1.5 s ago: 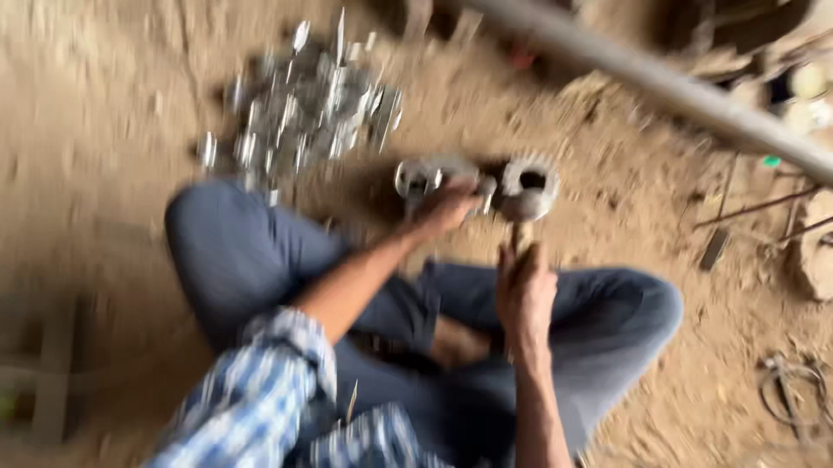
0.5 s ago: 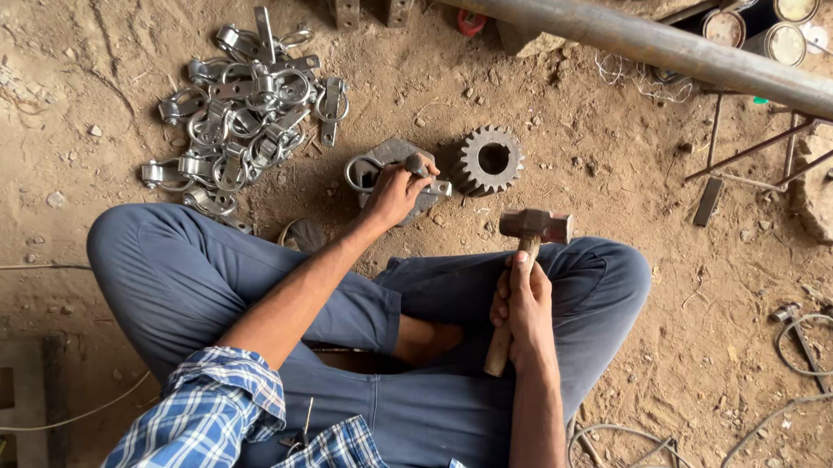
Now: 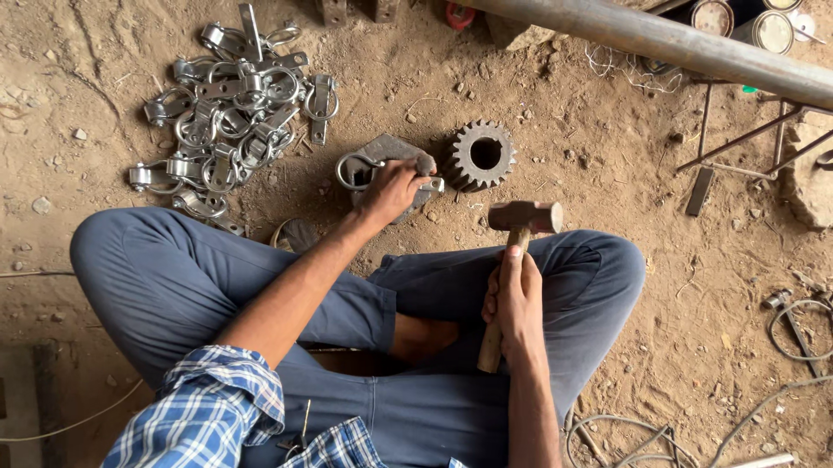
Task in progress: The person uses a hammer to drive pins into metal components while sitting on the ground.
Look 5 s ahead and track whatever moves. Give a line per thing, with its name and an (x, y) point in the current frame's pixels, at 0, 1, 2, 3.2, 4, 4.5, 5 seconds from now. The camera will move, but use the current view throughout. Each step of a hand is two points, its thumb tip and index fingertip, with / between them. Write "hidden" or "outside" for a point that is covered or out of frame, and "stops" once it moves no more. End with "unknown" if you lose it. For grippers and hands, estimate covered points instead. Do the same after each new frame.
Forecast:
wooden-handled hammer: (517, 243) (610, 190) (564, 278) (569, 271) (501, 221) (474, 209) (507, 217)
dark steel punch: (420, 169) (436, 158) (386, 130) (411, 171) (429, 180) (438, 183) (440, 171)
left hand: (428, 177)/(431, 173) (436, 174)/(438, 161) (402, 146)/(401, 142) (422, 182)/(425, 175) (432, 195)/(437, 170) (440, 192)/(445, 167) (437, 182)/(443, 161)
right hand: (513, 247)/(497, 264) (586, 212)/(590, 206) (567, 283)/(539, 293) (576, 281)/(542, 291) (501, 238)/(492, 252) (463, 227)/(471, 235) (479, 217)/(479, 218)

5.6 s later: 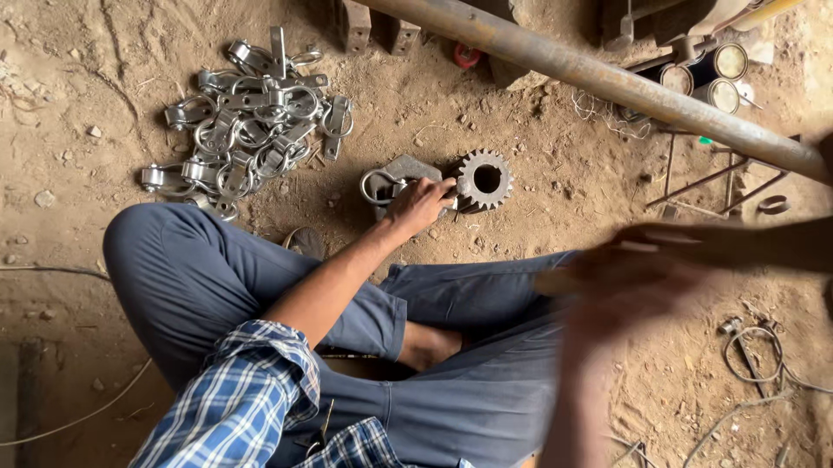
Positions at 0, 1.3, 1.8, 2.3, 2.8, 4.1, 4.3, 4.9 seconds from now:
wooden-handled hammer: (690, 247) (576, 255) (578, 257) (486, 199) (481, 206) (573, 262) (568, 254) (551, 247)
dark steel punch: (452, 189) (424, 183) (436, 186) (438, 186) (446, 188) (337, 352) (339, 423) (330, 419)
silver ring shackle with flat strap: (402, 190) (402, 190) (402, 190) (402, 190) (402, 190) (402, 190) (402, 190) (424, 192)
left hand: (449, 198)/(454, 177) (443, 194)/(443, 187) (448, 197)/(444, 191) (447, 200)/(449, 184) (448, 201)/(454, 191) (330, 375)/(346, 345) (329, 446)/(349, 410) (391, 212)/(397, 191)
right hand: (527, 234)/(535, 237) (580, 268)/(553, 279) (578, 266)/(553, 276) (484, 218)/(492, 226) (468, 228)/(479, 234) (537, 285)/(544, 280) (536, 279)/(542, 276) (538, 262)/(530, 276)

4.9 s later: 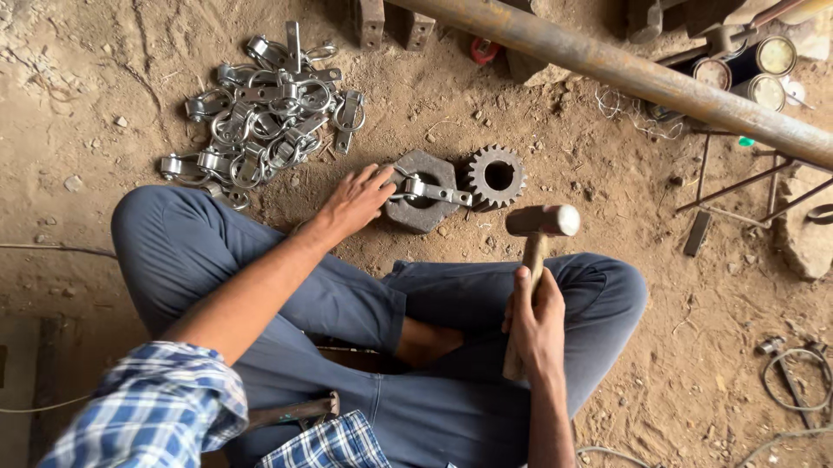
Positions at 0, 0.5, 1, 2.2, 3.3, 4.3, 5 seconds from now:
wooden-handled hammer: (534, 251) (472, 194) (484, 188) (440, 195) (487, 210) (469, 184) (506, 155)
silver ring shackle with flat strap: (422, 190) (415, 197) (409, 194) (405, 197) (417, 184) (417, 197) (414, 193)
left hand: (381, 207)/(389, 186) (375, 195)/(378, 196) (368, 190)/(369, 189) (366, 191)/(368, 194) (380, 193)/(384, 189) (379, 202)/(388, 206) (377, 201)/(383, 208)
right hand: (518, 266)/(512, 281) (463, 214)/(462, 230) (470, 201)/(468, 211) (429, 202)/(442, 209) (472, 212)/(474, 237) (453, 186)/(468, 185) (474, 176)/(486, 172)

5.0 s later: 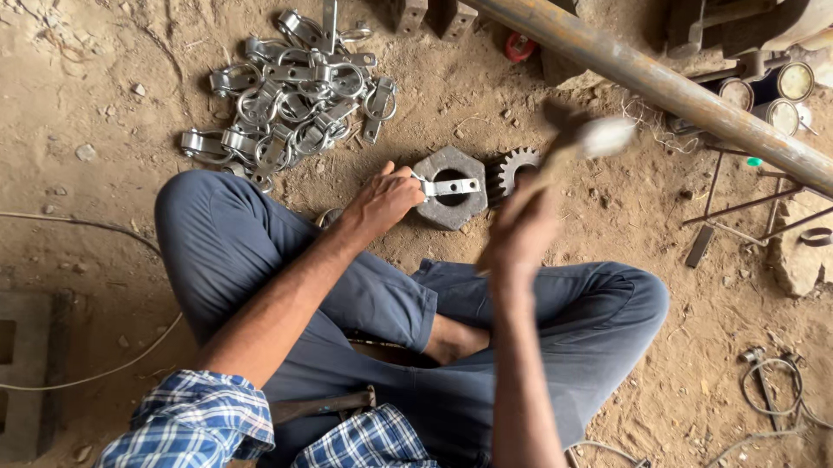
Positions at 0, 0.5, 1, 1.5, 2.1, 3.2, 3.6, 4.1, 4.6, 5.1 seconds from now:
wooden-handled hammer: (554, 166) (597, 122) (517, 191) (574, 167) (506, 218) (479, 201) (641, 144) (486, 197) (585, 153) (516, 211)
left hand: (403, 196)/(408, 204) (411, 196)/(413, 203) (409, 194)/(414, 199) (406, 193)/(414, 196) (421, 178)/(420, 176) (399, 181)/(400, 180) (399, 180)/(398, 181) (395, 178)/(396, 178) (397, 179)/(397, 176) (420, 195)/(424, 182)
right hand: (521, 185)/(529, 180) (568, 157)/(549, 162) (508, 191)/(496, 214) (557, 190)/(536, 179) (500, 222)/(486, 236) (475, 205)/(473, 223) (610, 173)/(596, 166) (470, 223)/(477, 236) (533, 185)/(533, 177) (527, 221)/(500, 249)

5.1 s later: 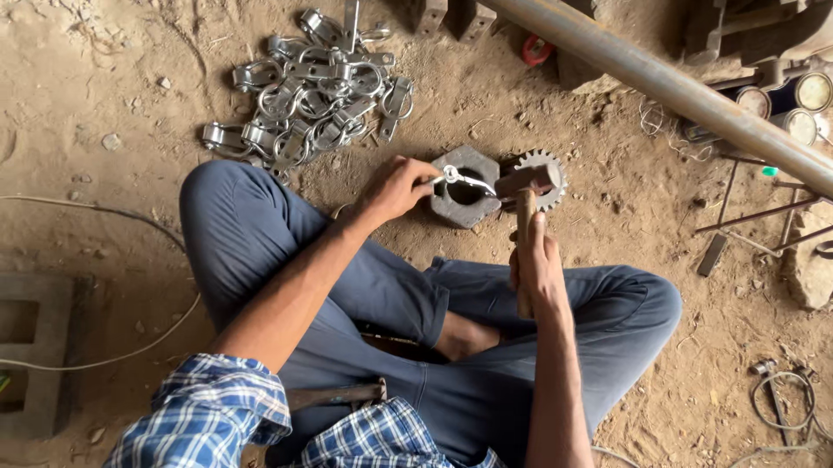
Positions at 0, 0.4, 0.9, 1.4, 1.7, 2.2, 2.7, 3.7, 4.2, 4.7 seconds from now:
wooden-handled hammer: (526, 211) (529, 218) (587, 181) (494, 204) (556, 173) (512, 193) (613, 133) (565, 192) (566, 211) (634, 142)
silver ring shackle with flat strap: (457, 178) (452, 212) (446, 191) (447, 191) (445, 191) (449, 190) (448, 187) (440, 175) (431, 188) (442, 190)
left hand: (430, 191)/(435, 179) (419, 203)/(421, 211) (414, 189)/(420, 196) (414, 193)/(421, 195) (417, 189)/(420, 193) (420, 197)/(422, 199) (417, 192)/(420, 195) (411, 173)/(411, 169) (397, 181)/(399, 179) (407, 179)/(407, 179)
right hand: (537, 220)/(509, 248) (529, 227)/(512, 248) (574, 207)/(549, 218) (493, 213)/(499, 217) (548, 195)/(533, 216) (498, 213)/(516, 212) (583, 168)/(570, 183) (555, 210)/(537, 226) (561, 224)/(545, 239) (592, 181)/(582, 186)

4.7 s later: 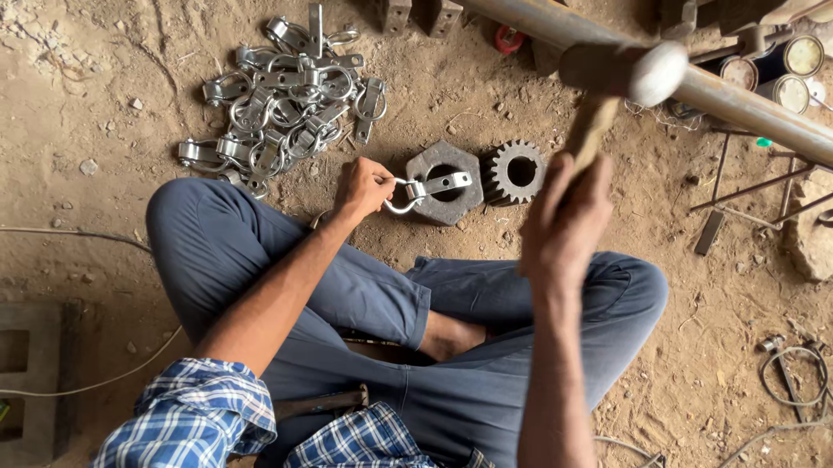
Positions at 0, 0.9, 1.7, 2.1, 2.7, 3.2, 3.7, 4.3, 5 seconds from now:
wooden-handled hammer: (595, 124) (533, 148) (503, 212) (489, 207) (490, 205) (451, 166) (446, 183) stops
silver ring shackle with flat strap: (426, 187) (423, 187) (407, 197) (378, 203) (403, 171) stops
left hand: (390, 180)/(390, 179) (395, 180)/(395, 180) (399, 197)/(385, 190) (381, 179)/(375, 183) (388, 154)/(389, 160) (380, 160)/(391, 162) (411, 195)/(392, 160) stops
right hand: (555, 166)/(550, 172) (503, 181)/(511, 177) (498, 221)/(489, 238) (479, 226)/(487, 251) (482, 223)/(487, 247) (446, 195)/(455, 200) (439, 204)/(451, 209) (447, 197)/(461, 201) (445, 198)/(462, 199)

